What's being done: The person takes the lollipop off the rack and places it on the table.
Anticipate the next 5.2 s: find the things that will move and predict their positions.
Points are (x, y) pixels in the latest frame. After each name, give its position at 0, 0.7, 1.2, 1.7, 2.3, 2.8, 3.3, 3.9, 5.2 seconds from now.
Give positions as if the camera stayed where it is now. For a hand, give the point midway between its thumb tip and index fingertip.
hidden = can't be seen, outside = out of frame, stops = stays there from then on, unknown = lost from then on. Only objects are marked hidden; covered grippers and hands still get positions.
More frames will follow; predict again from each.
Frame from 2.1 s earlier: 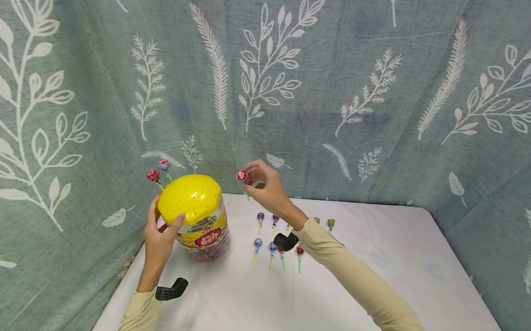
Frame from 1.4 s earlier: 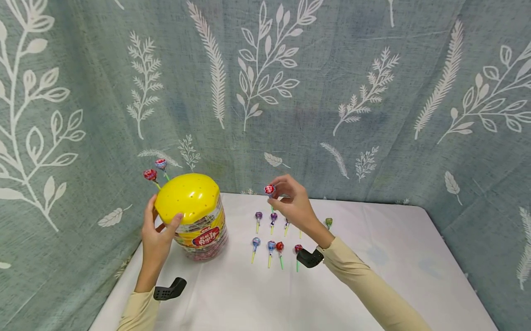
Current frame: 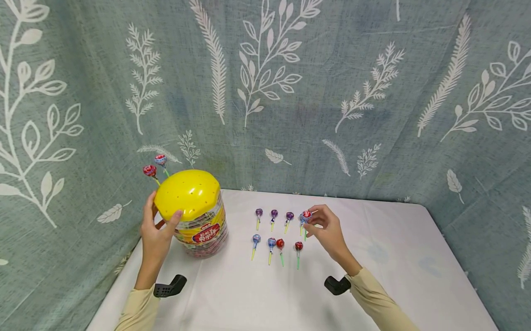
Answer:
blue and red lollipop with green stick: (306, 220) (315, 238) (315, 250) (316, 256) stops
blue and red lollipop with green stick: (162, 163) (162, 163) (162, 163) (162, 163) (162, 163) (162, 163) (162, 163) (161, 163) (203, 157)
right hand: (295, 218) (304, 235) (304, 246) (302, 235) (262, 192) (216, 170) (174, 163) (151, 164) (192, 156)

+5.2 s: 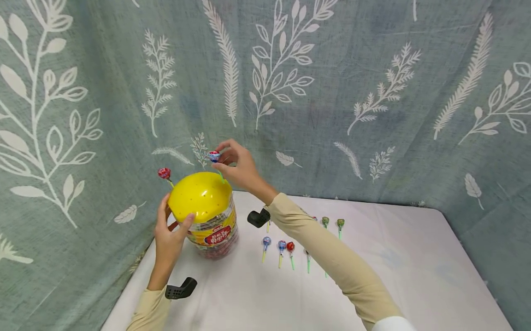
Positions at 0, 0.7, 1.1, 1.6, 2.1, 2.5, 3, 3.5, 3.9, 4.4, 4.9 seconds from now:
blue and red lollipop with green stick: (216, 160) (250, 176) (267, 186) (297, 205) (330, 221) (342, 231) (344, 244) (344, 258) stops
right hand: (206, 159) (239, 174) (256, 184) (284, 202) (316, 217) (328, 226) (332, 240) (332, 253) (331, 254) (319, 236) (293, 211)

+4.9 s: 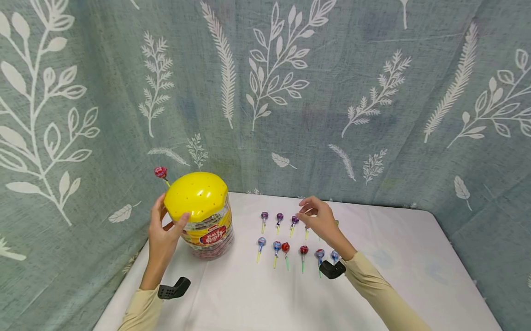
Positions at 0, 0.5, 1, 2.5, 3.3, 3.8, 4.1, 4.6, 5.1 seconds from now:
red lollipop with yellow stick: (162, 175) (162, 175) (162, 175) (163, 169) (189, 159) (209, 158) (228, 164) (262, 178) (292, 193)
right hand: (288, 210) (259, 193) (228, 179) (154, 169) (180, 156) (201, 158) (220, 162) (253, 176) (283, 190)

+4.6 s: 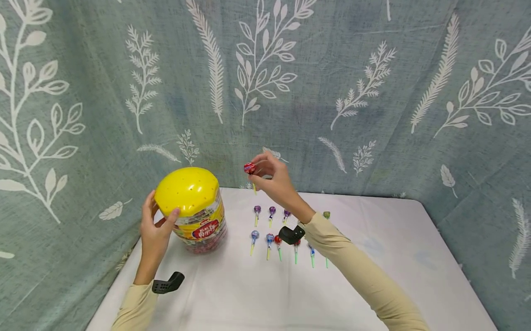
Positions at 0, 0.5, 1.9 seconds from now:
red lollipop with yellow stick: (251, 172) (281, 186) (337, 223)
right hand: (241, 170) (271, 183) (327, 220)

